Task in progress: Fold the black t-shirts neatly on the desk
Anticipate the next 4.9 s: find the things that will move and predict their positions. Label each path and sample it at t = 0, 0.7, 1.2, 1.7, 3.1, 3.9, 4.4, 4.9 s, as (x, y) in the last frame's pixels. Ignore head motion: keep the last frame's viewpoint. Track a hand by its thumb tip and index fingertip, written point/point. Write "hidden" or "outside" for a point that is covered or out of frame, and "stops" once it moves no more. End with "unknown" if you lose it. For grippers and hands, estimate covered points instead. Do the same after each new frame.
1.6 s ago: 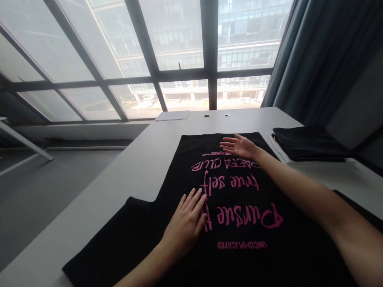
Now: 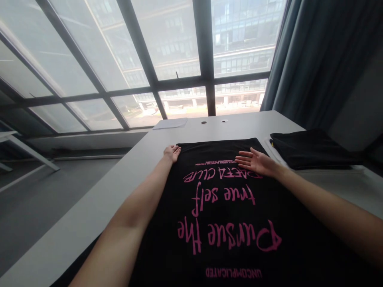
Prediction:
left hand: (180, 146)/(182, 143) (191, 145)/(195, 144) (204, 170)/(208, 170) (203, 194)/(211, 194) outside/(148, 278) unknown
right hand: (249, 149)/(239, 151) (256, 134)/(251, 133) (242, 162)/(231, 167) (265, 187)/(251, 187) (336, 279)/(319, 259) unknown

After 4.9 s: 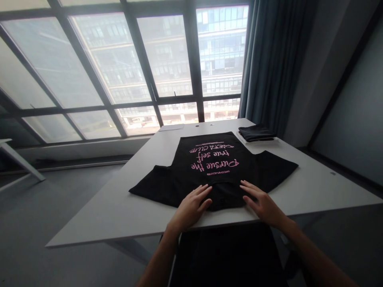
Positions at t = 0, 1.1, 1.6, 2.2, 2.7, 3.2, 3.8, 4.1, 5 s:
left hand: (213, 201)/(214, 187) (218, 188)/(215, 179) (254, 162)/(253, 157) (263, 161)/(260, 155) (252, 150)/(255, 151) (245, 143)/(252, 148) (251, 156)/(250, 153) (244, 148)/(244, 150) (259, 157)/(262, 151)
right hand: (243, 197)/(238, 185) (242, 178)/(239, 169) (285, 159)/(286, 156) (289, 162)/(292, 160) (288, 153)/(291, 150) (269, 148)/(266, 144) (257, 174)/(253, 167) (271, 178)/(268, 173) (274, 181)/(275, 174)

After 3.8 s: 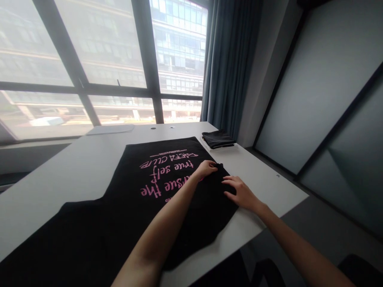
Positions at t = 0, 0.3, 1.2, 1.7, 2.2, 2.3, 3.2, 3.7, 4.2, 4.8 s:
left hand: (218, 170)/(216, 165) (210, 160)/(210, 162) (225, 170)/(228, 163) (225, 173)/(221, 165) (210, 166)/(207, 164) (210, 167)/(206, 165) (207, 166)/(206, 164) (227, 180)/(227, 179) (221, 191)/(227, 192) (228, 186)/(229, 176)
right hand: (226, 193)/(221, 184) (238, 194)/(235, 188) (241, 196)/(241, 188) (241, 197)/(239, 191) (231, 168)/(227, 166) (224, 164)/(219, 161) (216, 162)/(213, 163) (215, 165)/(215, 164) stops

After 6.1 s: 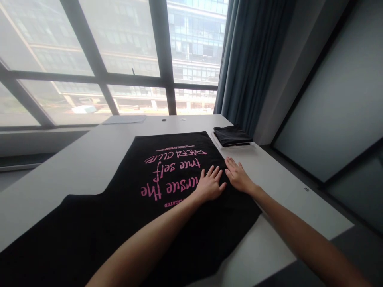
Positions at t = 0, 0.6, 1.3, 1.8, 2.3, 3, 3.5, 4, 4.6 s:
left hand: (226, 183)/(223, 170) (227, 183)/(224, 170) (233, 183)/(231, 170) (242, 194)/(244, 179) (230, 187)/(226, 173) (230, 187)/(225, 172) (231, 188)/(225, 173) (192, 170)/(191, 156) outside
right hand: (228, 168)/(225, 159) (233, 185)/(228, 173) (259, 170)/(254, 163) (254, 172)/(249, 166) (247, 177)/(244, 163) (228, 170)/(225, 160) (228, 175)/(224, 166) (231, 173)/(227, 163) (174, 193)/(170, 190)

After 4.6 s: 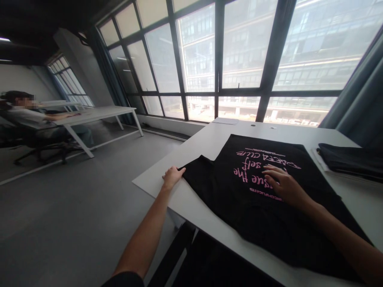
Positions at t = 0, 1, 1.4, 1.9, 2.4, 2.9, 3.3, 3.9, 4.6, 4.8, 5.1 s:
left hand: (185, 168)/(179, 170) (233, 179)/(233, 176) (226, 195)/(227, 186) (226, 186)/(227, 186) (217, 176)/(219, 170) (219, 169)/(220, 161) (219, 164)/(220, 157) (220, 156)/(221, 151) (230, 177)/(233, 168) (230, 172)/(232, 164) (213, 154)/(215, 149)
right hand: (266, 176)/(261, 174) (222, 157)/(224, 160) (226, 162)/(227, 162) (227, 161)/(227, 163) (227, 160)/(227, 152) (221, 170)/(220, 162) (223, 168)/(223, 160) (256, 154)/(256, 148) (372, 185)/(363, 175) outside outside

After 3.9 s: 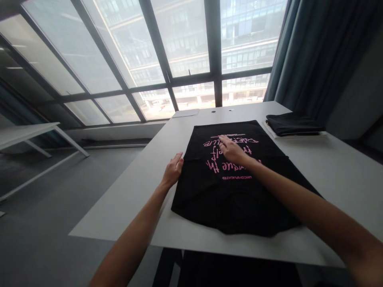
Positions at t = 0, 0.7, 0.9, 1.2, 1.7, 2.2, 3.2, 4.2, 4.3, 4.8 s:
black t-shirt with pink lettering: (232, 160) (232, 160) (232, 160) (232, 160) (232, 160) (232, 160) (236, 159) (242, 156) stops
left hand: (184, 160)/(184, 153) (201, 177)/(202, 166) (199, 172)/(200, 163) (176, 159)/(178, 152) (192, 171)/(190, 162) (253, 177)/(255, 168) (271, 163)/(271, 160) (292, 178)/(291, 165) stops
right hand: (219, 146)/(218, 139) (304, 144)/(297, 137) (326, 146)/(318, 139) (317, 149)/(311, 143) (310, 152)/(303, 146) (306, 153)/(298, 150) (285, 165)/(278, 157) (288, 158)/(277, 153) (289, 158)/(278, 153) (284, 156)/(276, 152)

